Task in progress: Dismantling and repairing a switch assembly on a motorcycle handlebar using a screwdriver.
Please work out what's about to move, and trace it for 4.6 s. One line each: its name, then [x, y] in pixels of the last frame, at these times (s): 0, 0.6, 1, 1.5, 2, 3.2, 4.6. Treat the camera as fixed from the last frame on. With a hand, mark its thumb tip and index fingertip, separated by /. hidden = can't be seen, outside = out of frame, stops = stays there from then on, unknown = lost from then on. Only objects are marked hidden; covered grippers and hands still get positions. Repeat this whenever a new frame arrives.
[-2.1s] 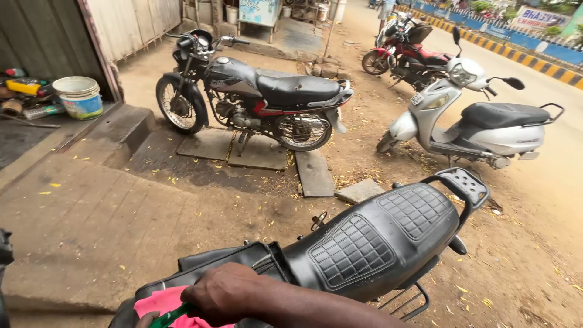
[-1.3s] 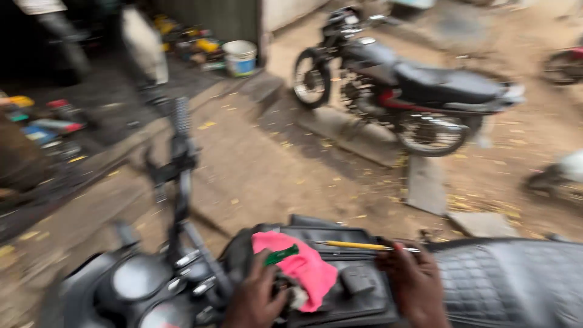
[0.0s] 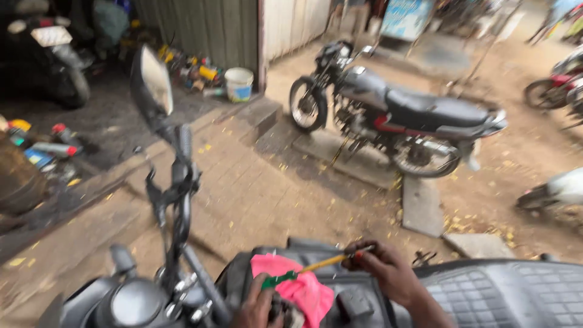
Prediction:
green-handled screwdriver with yellow shaft: [310, 268] [310, 277] [314, 280] [344, 257] [342, 265] [289, 274] [284, 276]
right hand: [362, 257]/[351, 256] [356, 262]/[342, 263] [358, 279]/[351, 271] [348, 276]/[352, 269] [351, 281]/[354, 275] [300, 294]/[297, 292] [296, 295]/[298, 287]

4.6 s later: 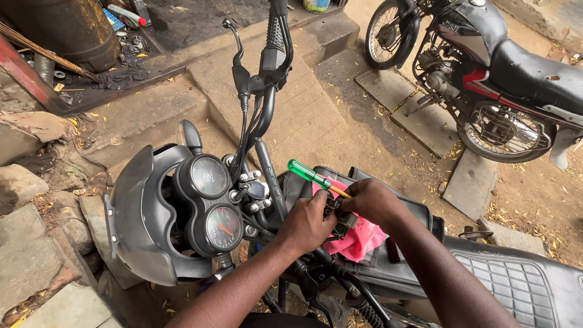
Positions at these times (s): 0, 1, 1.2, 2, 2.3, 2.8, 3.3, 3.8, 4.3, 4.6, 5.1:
green-handled screwdriver with yellow shaft: [333, 189] [359, 165] [422, 152] [376, 178] [372, 180] [363, 187] [369, 183] [368, 188] [367, 194] [372, 192] [374, 192]
right hand: [341, 209]/[342, 202] [366, 189]/[357, 186] [396, 176]/[385, 171] [363, 189]/[358, 183] [360, 190]/[356, 184] [350, 196]/[353, 190] [357, 197]/[353, 187] [358, 198]/[355, 188] [355, 203]/[356, 193] stops

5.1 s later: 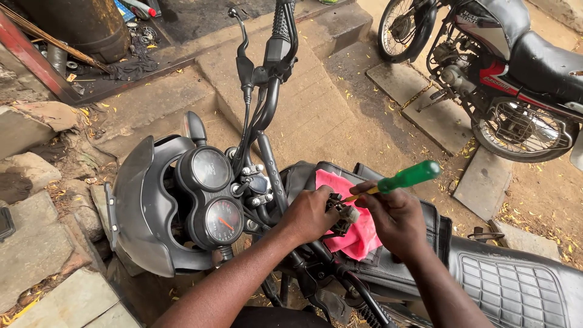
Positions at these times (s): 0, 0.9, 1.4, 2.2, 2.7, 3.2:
green-handled screwdriver with yellow shaft: [378, 189] [372, 209] [381, 225] [379, 234] [389, 243] [377, 227]
left hand: [339, 211]/[325, 204] [331, 218]/[324, 208] stops
right hand: [362, 199]/[357, 191] [389, 194]/[403, 171] [405, 249]/[390, 223] [400, 257]/[402, 242] [398, 253]/[407, 260] [404, 258]/[393, 225]

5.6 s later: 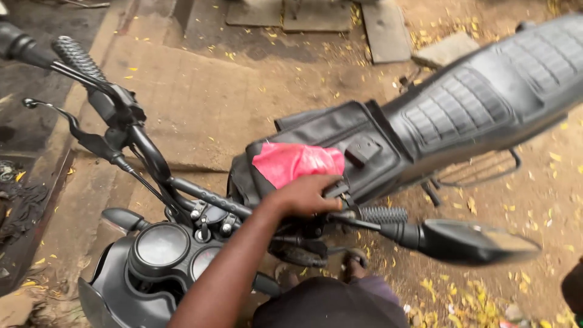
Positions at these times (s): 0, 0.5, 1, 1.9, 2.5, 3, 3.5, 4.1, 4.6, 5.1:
green-handled screwdriver with yellow shaft: hidden [551, 249] [519, 269] [518, 289] [469, 283] [429, 274] [425, 272] [374, 155] [385, 157] [387, 168]
handlebar switch assembly with wires: [336, 192] [335, 194] [345, 200] [347, 211] [343, 208] [338, 208] [323, 217] [327, 209] [329, 208] [332, 212]
left hand: [339, 204]/[341, 179] [346, 203]/[343, 187] [347, 215]/[343, 191] [345, 212]/[346, 205] [349, 218]/[345, 211] [346, 214]/[350, 207] [320, 235]/[338, 206] [324, 228]/[331, 203] [326, 227]/[334, 202] [328, 229]/[336, 205]

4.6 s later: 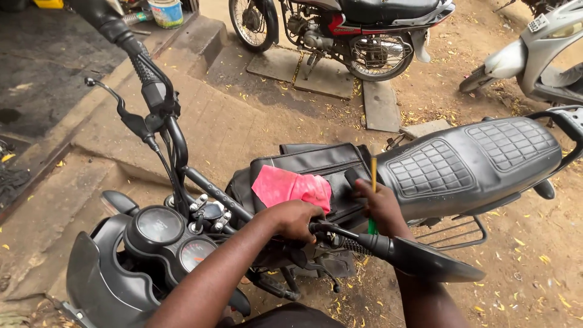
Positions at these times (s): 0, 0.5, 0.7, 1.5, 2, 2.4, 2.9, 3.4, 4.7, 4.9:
green-handled screwdriver with yellow shaft: [373, 187] [375, 197] [375, 194] [373, 190] [392, 215] [388, 226] [390, 231] [390, 236] [352, 296] [349, 297]
handlebar switch assembly with wires: [316, 226] [319, 230] [319, 229] [318, 226] [318, 227] [315, 221] [318, 221] hidden [319, 299] [321, 301]
black plastic switch cover: [357, 179] [355, 186] [351, 184] [353, 183] [370, 205] [366, 213] [368, 221] [369, 227] [334, 300] [334, 303]
left hand: [310, 243]/[321, 221] [312, 245]/[322, 225] [312, 245]/[321, 226] [311, 244]/[321, 222] [310, 243]/[321, 221] [313, 244]/[323, 219] [319, 242]/[324, 216] [321, 246]/[314, 207] [320, 270]/[339, 284] [326, 279]/[334, 289]
right hand: [357, 186]/[359, 188] [373, 177]/[364, 192] [371, 179]/[358, 194] [365, 189]/[358, 194] [387, 221]/[381, 212] [388, 224]/[378, 224] [386, 236]/[377, 235] [384, 242]/[375, 239] [342, 301]/[341, 310] [337, 299]/[331, 303]

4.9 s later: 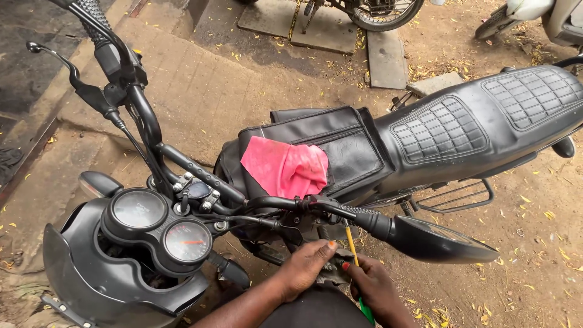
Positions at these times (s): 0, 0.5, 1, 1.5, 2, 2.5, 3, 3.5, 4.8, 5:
green-handled screwdriver with yellow shaft: [356, 261] [357, 263] [365, 260] [354, 259] [351, 245] [351, 236] [348, 231] [346, 226] [342, 200] [334, 199]
handlebar switch assembly with wires: [328, 267] [323, 266] [330, 256] [326, 249] [316, 234] [313, 220] [313, 218] [312, 215] [316, 206] [316, 207]
black plastic switch cover: [342, 268] [339, 266] [345, 267] [341, 254] [333, 231] [328, 221] [327, 218] stops
left hand: [333, 245]/[341, 255] [328, 243]/[336, 255] [338, 255]/[345, 244] [331, 262]/[339, 234] [321, 248]/[316, 226] [315, 236]/[308, 211] [314, 232]/[306, 212] [314, 228]/[301, 208] [308, 225]/[311, 194] [308, 229]/[312, 196]
right hand: [344, 264]/[338, 268] [341, 263]/[339, 266] [359, 262]/[346, 257] [336, 273]/[333, 253] [328, 250]/[335, 235] [328, 236]/[336, 224] [328, 232]/[337, 223] [324, 231]/[334, 223] [325, 227]/[343, 188] [323, 231]/[335, 191]

